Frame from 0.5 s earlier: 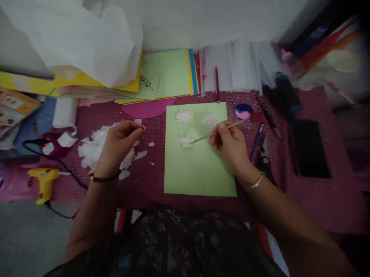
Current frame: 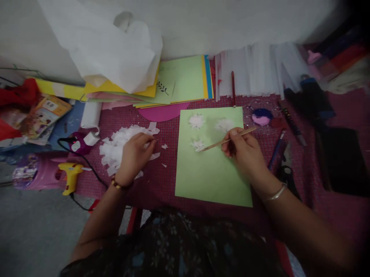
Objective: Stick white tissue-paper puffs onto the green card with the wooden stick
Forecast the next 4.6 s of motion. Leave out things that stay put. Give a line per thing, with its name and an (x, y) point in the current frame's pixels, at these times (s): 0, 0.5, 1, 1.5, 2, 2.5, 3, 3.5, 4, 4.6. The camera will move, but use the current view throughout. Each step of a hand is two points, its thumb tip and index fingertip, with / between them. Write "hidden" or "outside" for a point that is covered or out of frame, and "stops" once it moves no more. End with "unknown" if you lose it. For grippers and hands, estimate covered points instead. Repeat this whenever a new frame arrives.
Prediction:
wooden stick: (229, 139) (229, 140) (227, 141) (222, 142) (222, 140) (223, 142) (223, 141) (217, 150) (217, 151) (213, 153)
white tissue piece: hidden hidden (176, 140) (178, 140) (194, 147) (188, 144) (194, 154) (198, 145) stops
left hand: (155, 141)/(156, 142) (153, 129)/(154, 131) (176, 136)/(171, 138) (179, 140)/(175, 138) (192, 154)/(194, 149) (183, 144)/(184, 149) (193, 151)/(192, 154) (194, 147)/(195, 149) (193, 145)/(194, 148) (191, 143)/(193, 143)
right hand: (229, 129)/(227, 140) (227, 131)/(225, 140) (225, 133)/(224, 142) (217, 137)/(219, 143) (219, 135)/(220, 141) (219, 136)/(220, 142) (218, 136)/(220, 142) (214, 148)/(212, 158) (213, 150)/(210, 156) (209, 154)/(206, 158)

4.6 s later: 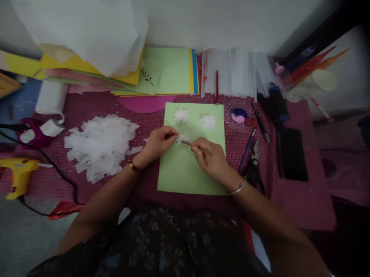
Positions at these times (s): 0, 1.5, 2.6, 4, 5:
wooden stick: (197, 148) (205, 135) (215, 138) (216, 134) (211, 136)
white tissue piece: hidden (169, 142) (183, 142) hidden hidden
left hand: (177, 137)/(179, 138) (173, 141)/(172, 142) (179, 144)/(179, 142) (140, 151)/(140, 153) (177, 134)/(171, 136)
right hand: (193, 148)/(191, 153) (204, 130)/(205, 136) (214, 131)/(209, 138) (217, 126)/(215, 134) (209, 129)/(209, 136)

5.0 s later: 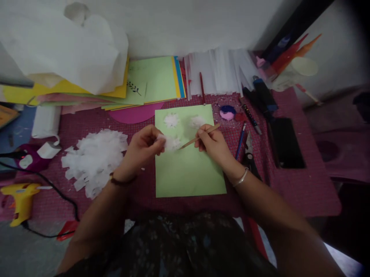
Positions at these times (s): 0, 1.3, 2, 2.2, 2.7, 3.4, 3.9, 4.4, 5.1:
wooden stick: (200, 137) (202, 134) (202, 134) (200, 136) (193, 138) (200, 132) (197, 139) (188, 158) (198, 136)
white tissue piece: (164, 141) (167, 141) (167, 141) (166, 140) (166, 140) (175, 146) (176, 144) (172, 145) hidden
left hand: (165, 140)/(159, 143) (167, 141)/(164, 141) (167, 140)/(164, 141) (166, 139)/(163, 140) (166, 139)/(162, 140) (174, 150)/(173, 151) (174, 148)/(171, 148) (168, 141)/(166, 143) (106, 135)/(106, 138)
right hand: (197, 130)/(198, 137) (203, 125)/(203, 133) (202, 125)/(201, 134) (198, 128)/(198, 136) (191, 131)/(192, 137) (203, 121)/(202, 130) (192, 134)/(194, 141) (181, 159)/(181, 160) (201, 126)/(199, 134)

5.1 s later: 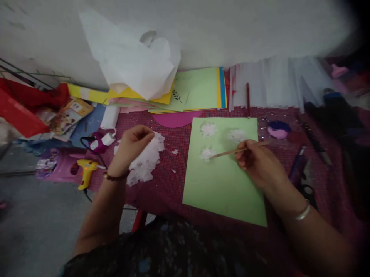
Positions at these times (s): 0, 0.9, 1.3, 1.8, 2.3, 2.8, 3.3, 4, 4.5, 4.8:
wooden stick: (239, 150) (244, 149) (240, 152) (234, 149) (233, 148) (242, 153) (235, 162) (244, 151) stops
white tissue piece: hidden (165, 141) (196, 144) (192, 142) (207, 163) (212, 154) (208, 153) hidden hidden hidden
left hand: (152, 134)/(151, 136) (166, 142)/(164, 142) (198, 143)/(199, 140) (193, 142)/(192, 144) (208, 163)/(208, 159) (209, 156)/(208, 154) (205, 149)/(203, 149) (200, 158)/(201, 158) (163, 140)/(161, 144) (162, 137)/(162, 140)
right hand: (245, 140)/(240, 148) (246, 139)/(241, 147) (241, 141)/(238, 150) (234, 141)/(230, 149) (233, 139)/(231, 147) (242, 145)/(238, 153) (230, 159)/(225, 163) (259, 137)/(255, 146) (247, 141)/(246, 149) (247, 141)/(245, 149)

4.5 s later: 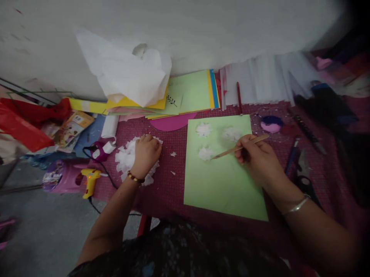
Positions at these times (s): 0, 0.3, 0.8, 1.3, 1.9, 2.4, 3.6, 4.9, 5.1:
wooden stick: (240, 148) (239, 148) (240, 148) (217, 162) (232, 150) (232, 154) (241, 153) (226, 168) (247, 153)
white tissue piece: hidden hidden hidden (204, 167) (195, 146) (188, 146) (209, 156) (207, 157) hidden
left hand: (161, 144)/(159, 148) (159, 141)/(159, 144) (160, 144)/(158, 148) (204, 167)/(200, 169) (196, 144)/(192, 144) (190, 144)/(187, 143) (207, 153)/(207, 156) (196, 143)/(196, 145) (195, 141)/(194, 144)
right hand: (240, 138)/(239, 146) (239, 138)/(239, 146) (241, 138)/(239, 146) (207, 174)/(215, 167) (231, 153)/(228, 150) (228, 148)/(227, 152) (237, 146)/(236, 152) (220, 170)/(216, 172) (248, 149)/(243, 154)

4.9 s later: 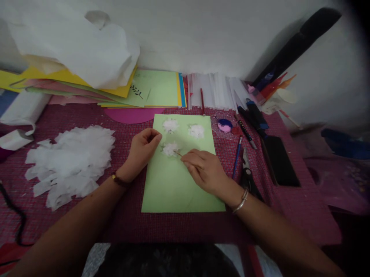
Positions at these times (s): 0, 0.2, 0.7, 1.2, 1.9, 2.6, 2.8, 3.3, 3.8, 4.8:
wooden stick: (190, 161) (209, 144) (210, 141) (205, 145) (200, 145) (197, 146) (198, 147) (198, 146) (205, 142) (204, 142)
white tissue piece: hidden hidden (133, 151) (175, 153) (177, 159) (174, 149) (173, 149) (175, 148) (173, 148) hidden
left hand: (161, 137)/(160, 140) (159, 134)/(158, 139) (134, 153)/(134, 155) (174, 159)/(171, 158) (158, 148)/(158, 151) (160, 149)/(159, 152) (163, 153)/(164, 152) (171, 151)/(170, 153) (165, 144)/(166, 146) (103, 129)/(98, 131)
right hand: (184, 163)/(180, 166) (209, 140)/(205, 145) (209, 133)/(205, 139) (206, 137)/(201, 144) (196, 138)/(199, 146) (190, 142)/(193, 148) (189, 144)/(191, 150) (190, 142)/(192, 148) (202, 133)/(202, 141) (201, 136)/(200, 142)

